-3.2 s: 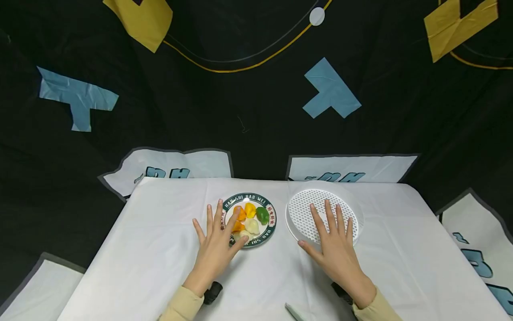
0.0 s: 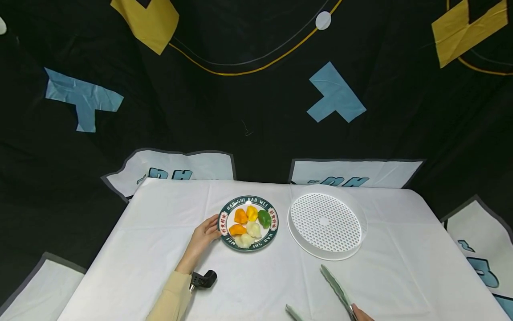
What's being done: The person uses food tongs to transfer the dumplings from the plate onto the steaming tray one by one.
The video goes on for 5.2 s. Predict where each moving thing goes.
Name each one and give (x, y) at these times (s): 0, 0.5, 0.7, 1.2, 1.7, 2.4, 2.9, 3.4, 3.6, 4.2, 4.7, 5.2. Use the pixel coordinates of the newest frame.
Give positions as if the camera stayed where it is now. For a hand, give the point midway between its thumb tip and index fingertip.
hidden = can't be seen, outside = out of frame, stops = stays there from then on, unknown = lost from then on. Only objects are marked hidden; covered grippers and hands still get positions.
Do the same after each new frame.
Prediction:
pale green food tongs: hidden (329, 286) (325, 271) (313, 251) (305, 241) (299, 233) (296, 231) (302, 231) (304, 230) (313, 225) (331, 222) (355, 221)
green dumpling: (265, 218) (265, 218) (265, 218) (265, 218) (265, 218) (265, 218) (264, 216) (264, 217) (265, 215) (270, 210) (288, 204) (312, 200)

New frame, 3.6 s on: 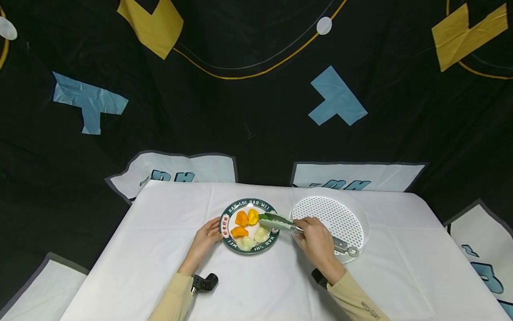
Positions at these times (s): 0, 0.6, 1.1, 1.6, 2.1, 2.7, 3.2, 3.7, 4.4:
pale green food tongs: (305, 233) (315, 228) (333, 224) (357, 224) (373, 224) (381, 226) (383, 227) (366, 230) (327, 231)
green dumpling: (266, 218) (272, 213) (290, 206) (314, 202) (328, 203) (337, 205) (339, 212) stops
right hand: (290, 226) (299, 222) (318, 219) (341, 218) (357, 219) (365, 221) (365, 223) (347, 223) (310, 228)

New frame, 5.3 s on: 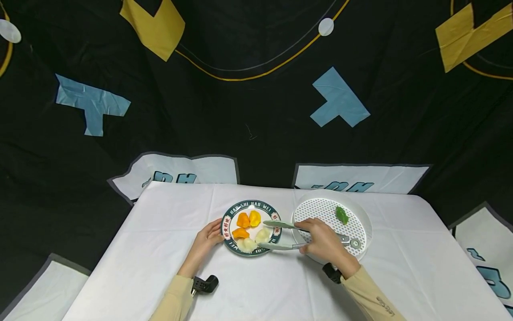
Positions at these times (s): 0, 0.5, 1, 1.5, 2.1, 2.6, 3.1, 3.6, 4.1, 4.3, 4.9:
pale green food tongs: (307, 238) (305, 238) (307, 235) (318, 229) (346, 221) (361, 220) (366, 221) (368, 223) (368, 225) (365, 225) (343, 227)
white dumpling: (263, 235) (263, 235) (261, 235) (269, 223) (297, 207) (313, 203) (321, 204) stops
right hand: (291, 236) (291, 236) (291, 233) (301, 226) (328, 217) (343, 215) (350, 215) (352, 218) (350, 220) (347, 221) (325, 222)

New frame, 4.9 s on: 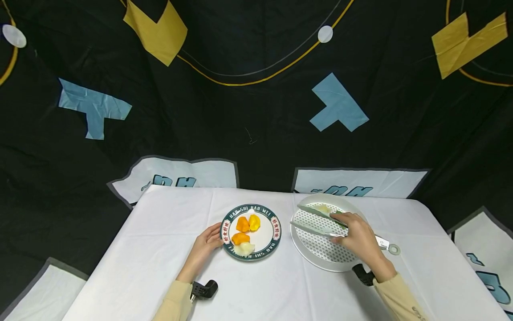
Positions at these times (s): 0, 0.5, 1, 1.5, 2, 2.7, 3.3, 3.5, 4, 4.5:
pale green food tongs: (343, 231) (307, 239) (294, 251) (293, 252) (292, 252) (290, 252) (288, 252) (288, 251) (299, 245) (320, 237)
white dumpling: (244, 249) (244, 249) (244, 249) (244, 249) (242, 248) (241, 248) (241, 247) (241, 247) (248, 241) (269, 229)
right hand: (324, 226) (291, 237) (278, 248) (276, 249) (275, 249) (274, 250) (271, 249) (272, 248) (281, 243) (302, 234)

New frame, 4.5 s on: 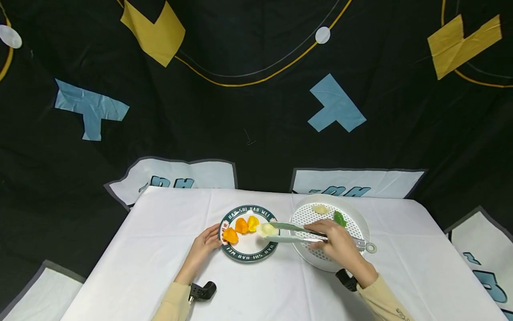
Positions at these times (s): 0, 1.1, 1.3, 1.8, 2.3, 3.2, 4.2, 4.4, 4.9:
pale green food tongs: (319, 237) (361, 233) (362, 234) (362, 235) (360, 235) (329, 231) (296, 229) (294, 228) (291, 226)
white dumpling: (268, 230) (312, 216) (314, 215) (314, 218) stops
right hand: (301, 234) (343, 228) (345, 229) (344, 231) (342, 231) (309, 228) (281, 227) stops

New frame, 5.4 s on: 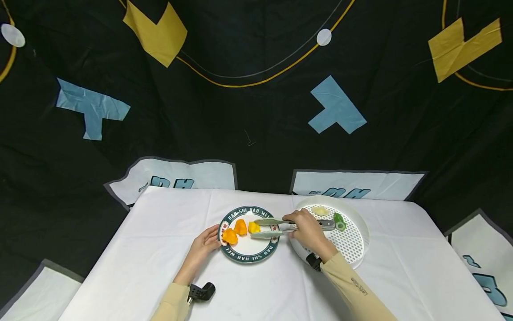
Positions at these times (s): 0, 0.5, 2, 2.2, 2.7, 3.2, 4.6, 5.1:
pale green food tongs: (296, 228) (304, 226) (303, 232) (303, 232) (314, 228) (333, 228) (394, 250) (397, 251)
yellow dumpling: (254, 227) (258, 224) (264, 230) (263, 230) (270, 221) (288, 218) (345, 232) (347, 233)
right hand: (281, 226) (288, 225) (287, 231) (288, 230) (295, 225) (314, 225) (369, 244) (373, 244)

